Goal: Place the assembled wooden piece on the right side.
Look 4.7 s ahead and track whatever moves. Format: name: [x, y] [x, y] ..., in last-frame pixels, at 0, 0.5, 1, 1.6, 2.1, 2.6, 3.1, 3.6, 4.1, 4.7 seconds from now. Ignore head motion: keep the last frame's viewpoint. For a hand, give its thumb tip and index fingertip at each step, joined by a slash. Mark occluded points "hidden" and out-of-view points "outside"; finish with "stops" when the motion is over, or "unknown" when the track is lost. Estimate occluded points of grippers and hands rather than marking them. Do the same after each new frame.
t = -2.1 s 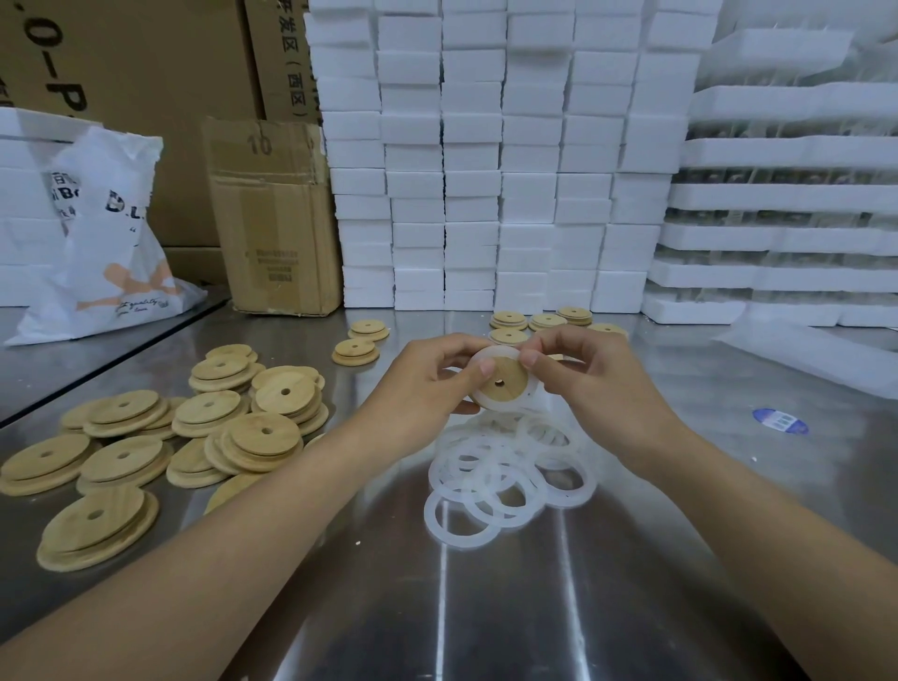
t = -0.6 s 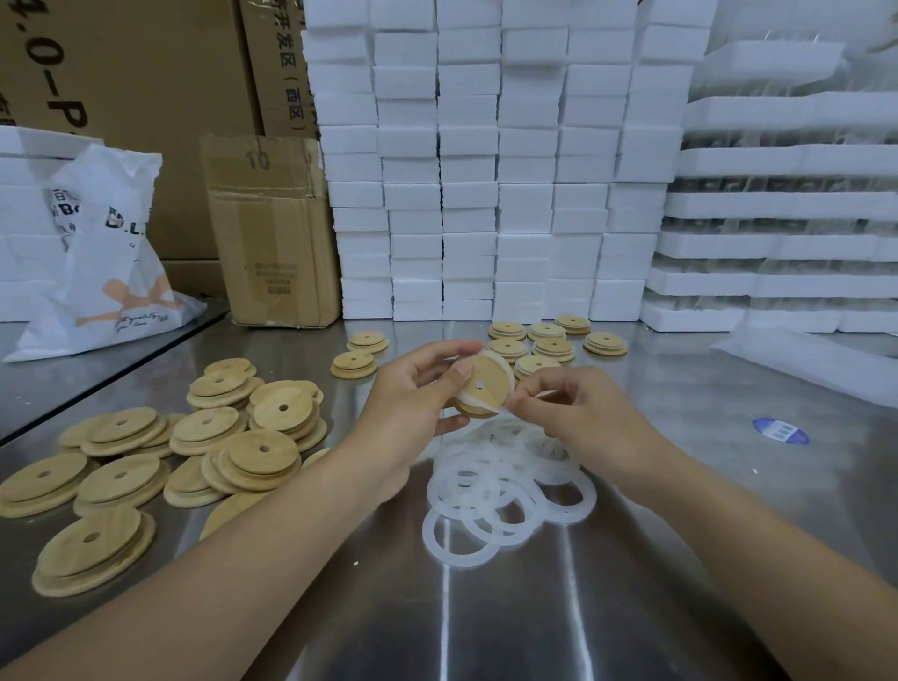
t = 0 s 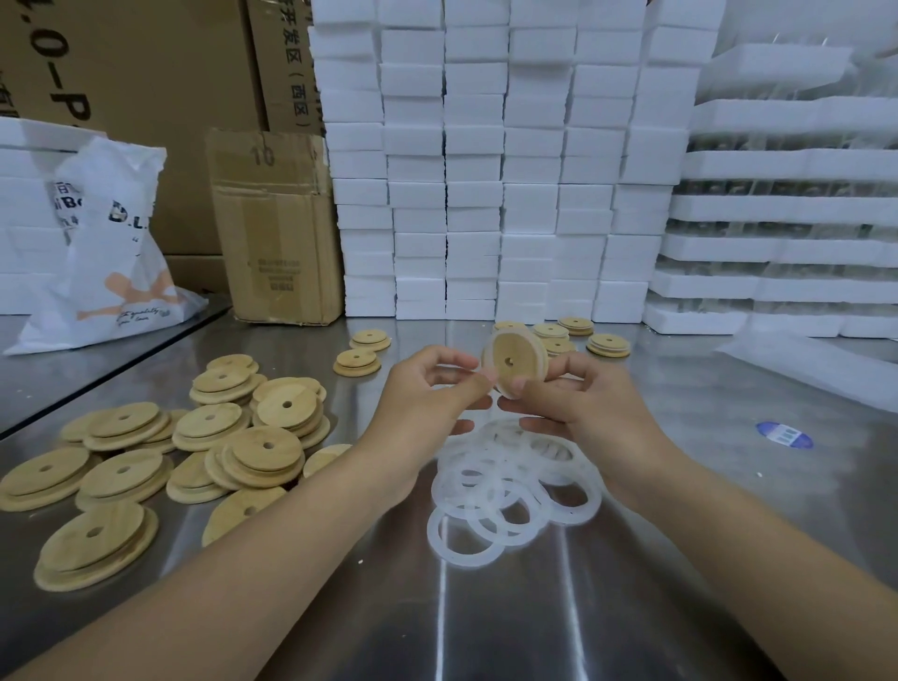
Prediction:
round wooden lid: [514, 361] [512, 353] [511, 357] [503, 377] [503, 371] [507, 371] [500, 382] [501, 390] [508, 372] [505, 366]
translucent white plastic ring: [515, 361] [514, 351] [511, 355] [504, 375] [504, 371] [506, 371] [501, 381] [501, 388] [510, 374] [505, 370]
left hand: [493, 364]/[480, 362] [485, 370]/[488, 380] [479, 372]/[483, 380] [469, 370]/[471, 377] [477, 375]/[475, 385] [472, 364]/[473, 374] [469, 358]/[469, 351] [467, 361]/[473, 365] [493, 386]/[491, 347] [504, 382]/[482, 341]
right hand: [511, 382]/[524, 383] [513, 377]/[529, 378] [511, 379]/[523, 379] [506, 396]/[519, 393] [506, 389]/[522, 389] [515, 389]/[517, 385] [508, 398]/[512, 391] [512, 401]/[513, 396] [516, 381]/[529, 352] [513, 378]/[521, 342]

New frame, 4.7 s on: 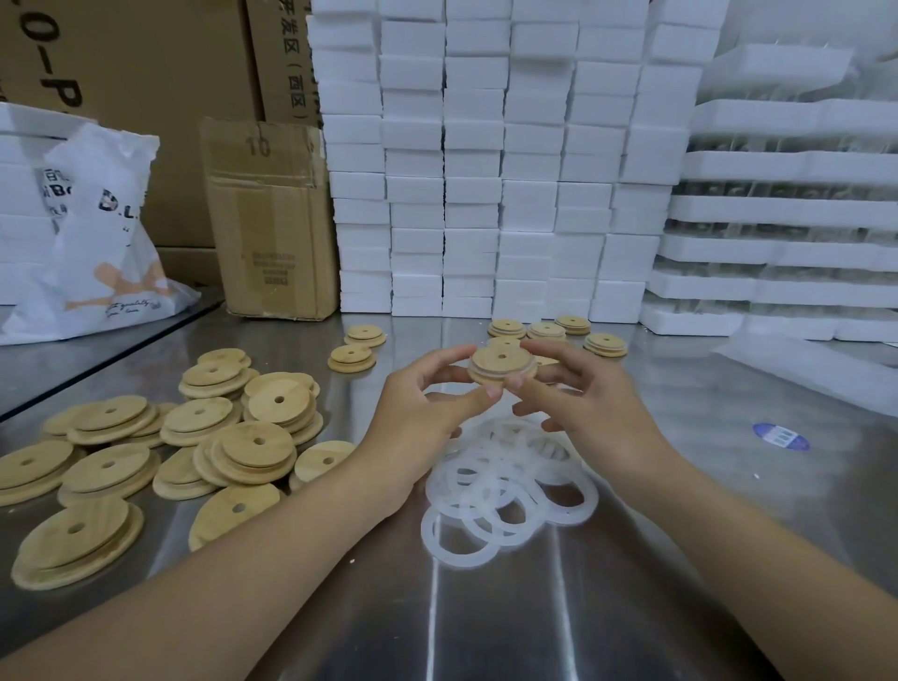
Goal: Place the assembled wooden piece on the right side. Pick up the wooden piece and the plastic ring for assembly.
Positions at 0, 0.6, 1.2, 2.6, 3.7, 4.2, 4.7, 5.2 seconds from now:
round wooden lid: [502, 362] [543, 362] [590, 366] [609, 364] stops
translucent white plastic ring: [502, 366] [543, 362] [590, 368] [609, 365] stops
round wooden lid: [279, 403] [279, 403] [279, 403] [279, 403] [391, 392] [432, 417] [450, 442] [444, 430]
translucent white plastic ring: hidden hidden hidden hidden [509, 412] [458, 438] [459, 440] [454, 427]
left hand: [501, 380]/[479, 337] [507, 418]/[506, 336] [500, 434]/[511, 389] [403, 436]/[400, 428] [405, 431]/[402, 341] [417, 408]/[453, 397] [452, 443]/[472, 407] [441, 425]/[458, 390]
right hand: [510, 375]/[519, 339] [524, 395]/[558, 347] [582, 410]/[609, 380] [527, 416]/[551, 429] [465, 405]/[468, 407] [458, 409]/[466, 413] [461, 406]/[463, 413] [471, 396]/[469, 404]

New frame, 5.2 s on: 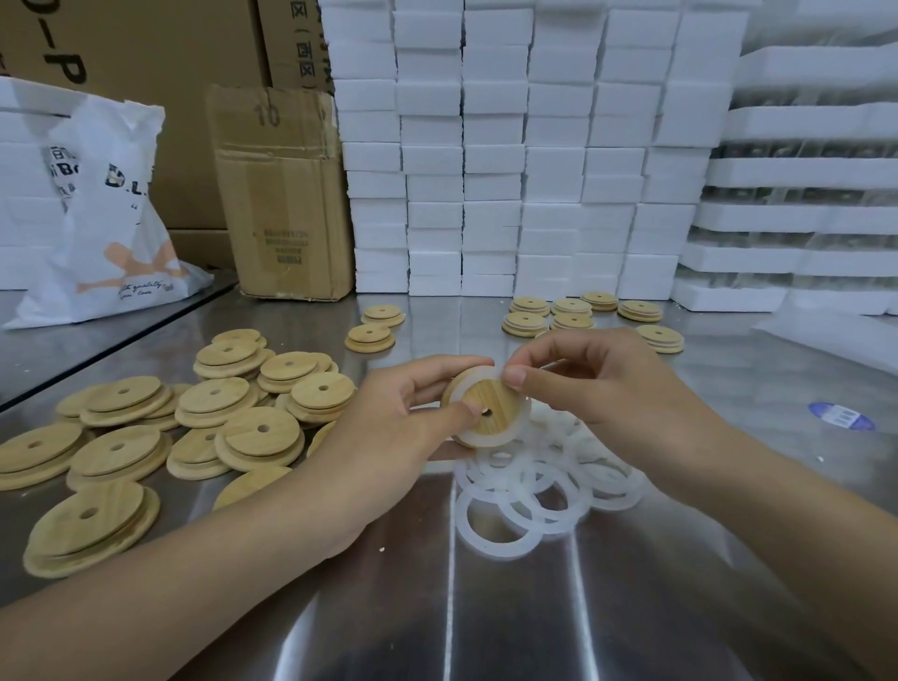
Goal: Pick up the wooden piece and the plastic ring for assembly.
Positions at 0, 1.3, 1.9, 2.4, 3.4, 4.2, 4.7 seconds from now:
round wooden lid: [484, 407] [479, 391] [482, 392] [481, 375] [486, 380] [488, 419] [492, 422]
translucent white plastic ring: [487, 406] [479, 389] [483, 394] [482, 377] [485, 382] [490, 419] [492, 423]
left hand: [473, 404]/[490, 367] [462, 386]/[477, 344] [463, 385]/[477, 347] [465, 373]/[459, 345] [452, 363]/[454, 364] [465, 397]/[461, 398] [465, 401]/[464, 402]
right hand: [506, 372]/[505, 381] [512, 355]/[513, 378] [517, 380]/[519, 400] [502, 384]/[501, 368] [503, 384]/[502, 360] [514, 385]/[525, 404] [518, 386]/[531, 403]

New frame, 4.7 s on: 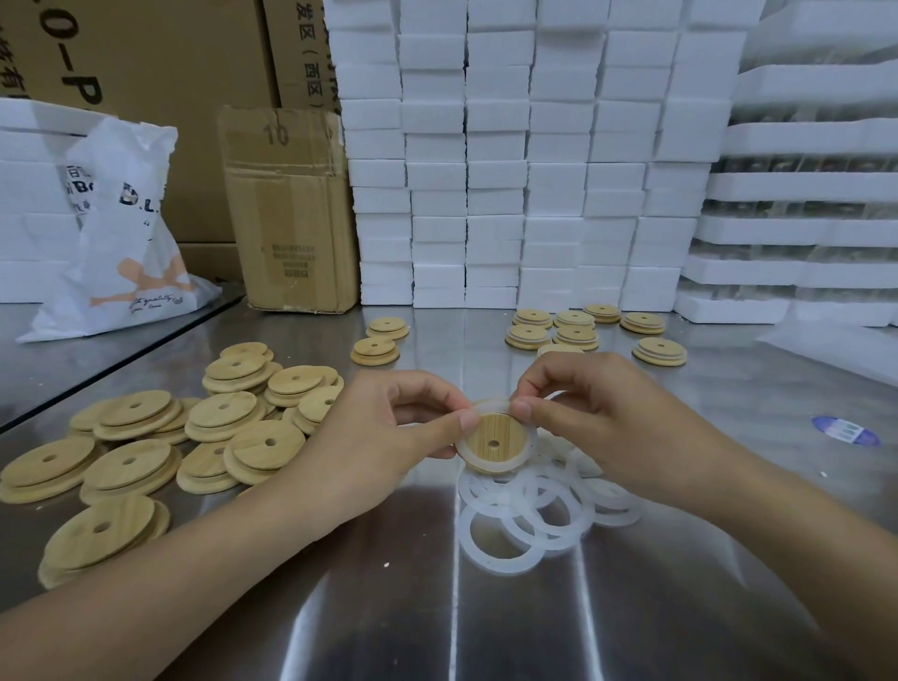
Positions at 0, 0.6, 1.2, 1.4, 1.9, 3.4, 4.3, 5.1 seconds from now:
round wooden lid: [494, 440] [490, 444] [485, 441] [489, 443] [490, 439] [480, 369] [476, 373] [485, 368]
translucent white plastic ring: [495, 438] [490, 444] [486, 444] [489, 444] [492, 441] [483, 368] [476, 371] [487, 366]
left hand: [468, 416]/[467, 417] [458, 428]/[453, 428] [449, 439]/[444, 430] [452, 440]/[444, 436] [453, 441]/[445, 440] [446, 389]/[437, 383] [439, 374]/[436, 365] [447, 373]/[448, 370]
right hand: [520, 402]/[533, 419] [514, 411]/[529, 427] [511, 417]/[527, 429] [518, 431]/[532, 434] [527, 436]/[536, 438] [511, 399]/[520, 403] [511, 404]/[515, 409] [507, 397]/[513, 372]

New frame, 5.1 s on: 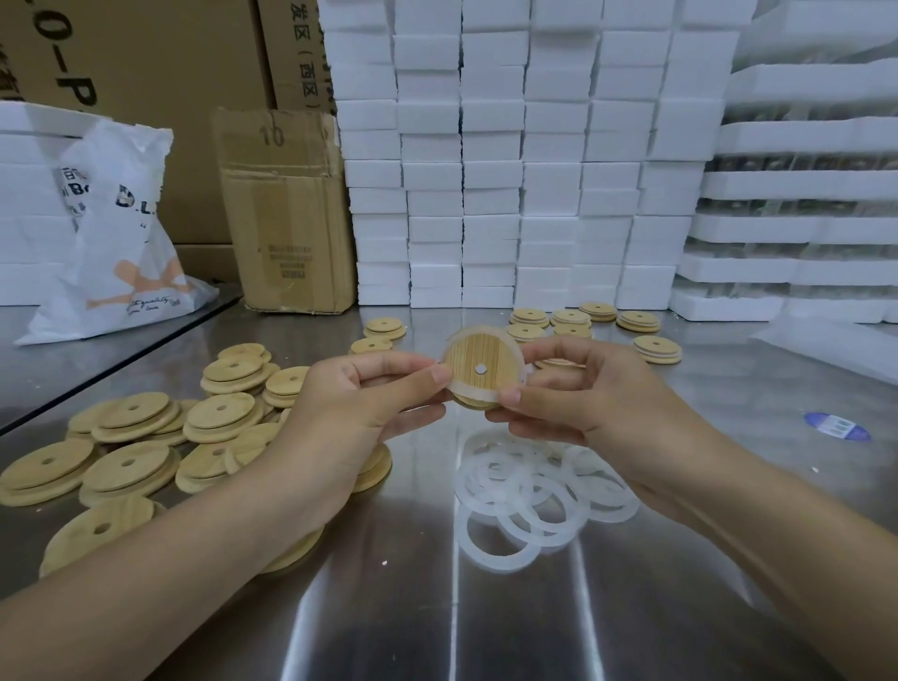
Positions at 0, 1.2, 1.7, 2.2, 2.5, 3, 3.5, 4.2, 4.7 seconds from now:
round wooden lid: [481, 368] [470, 399] [454, 404] [463, 415] [454, 412] [466, 425] [455, 413] [482, 401] [563, 370]
translucent white plastic ring: [483, 365] [471, 399] [455, 405] [466, 415] [457, 412] [471, 422] [458, 413] [482, 406] [563, 375]
left hand: [443, 373]/[444, 370] [469, 409]/[475, 349] [464, 408]/[474, 342] [468, 419]/[479, 351] [460, 417]/[469, 349] [469, 427]/[493, 358] [460, 417]/[473, 354] [462, 426]/[457, 401] [436, 394]/[449, 370]
right hand: [503, 396]/[508, 372] [509, 400]/[507, 408] [487, 407]/[494, 421] [501, 405]/[506, 414] [490, 419]/[499, 427] [507, 399]/[510, 420] [496, 412]/[499, 426] [497, 422]/[492, 404] [577, 355]/[590, 347]

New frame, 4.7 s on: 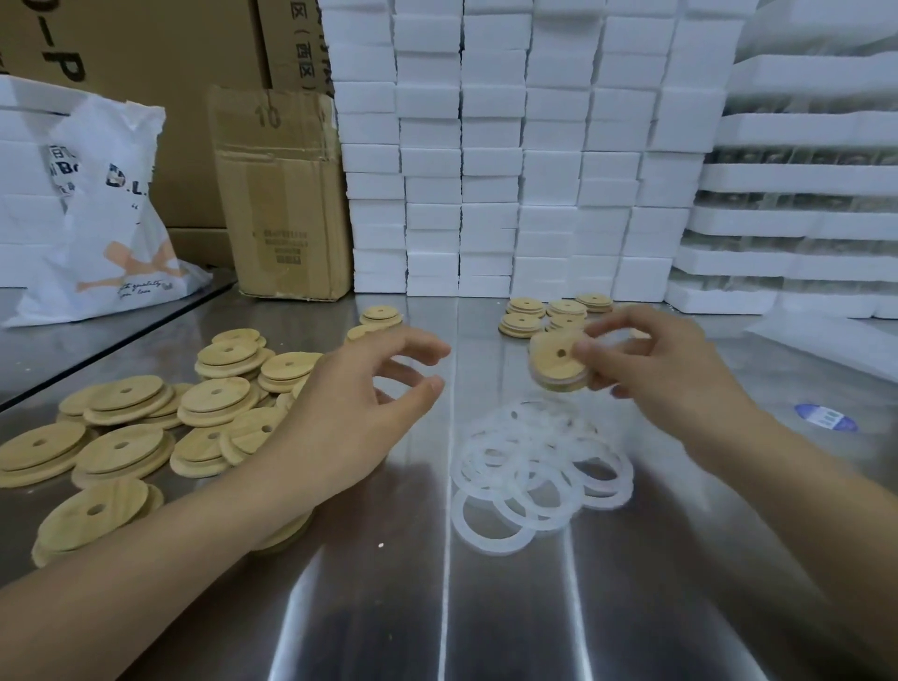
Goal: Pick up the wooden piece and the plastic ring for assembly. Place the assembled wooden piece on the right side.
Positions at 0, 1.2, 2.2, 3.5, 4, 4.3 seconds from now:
round wooden lid: [560, 358] [615, 348] hidden hidden hidden hidden
translucent white plastic ring: [560, 364] [615, 350] hidden hidden hidden hidden
round wooden lid: hidden [397, 442] [452, 355] [521, 388] stops
translucent white plastic ring: hidden hidden [591, 370] [533, 389] stops
left hand: [433, 381]/[447, 356] [420, 362]/[403, 375] [477, 348]/[469, 345] [535, 384]/[541, 347] [528, 384]/[542, 350] [533, 387]/[547, 353]
right hand: [574, 344]/[587, 336] [624, 384]/[625, 399] [579, 371]/[576, 367] [547, 358]/[549, 358] stops

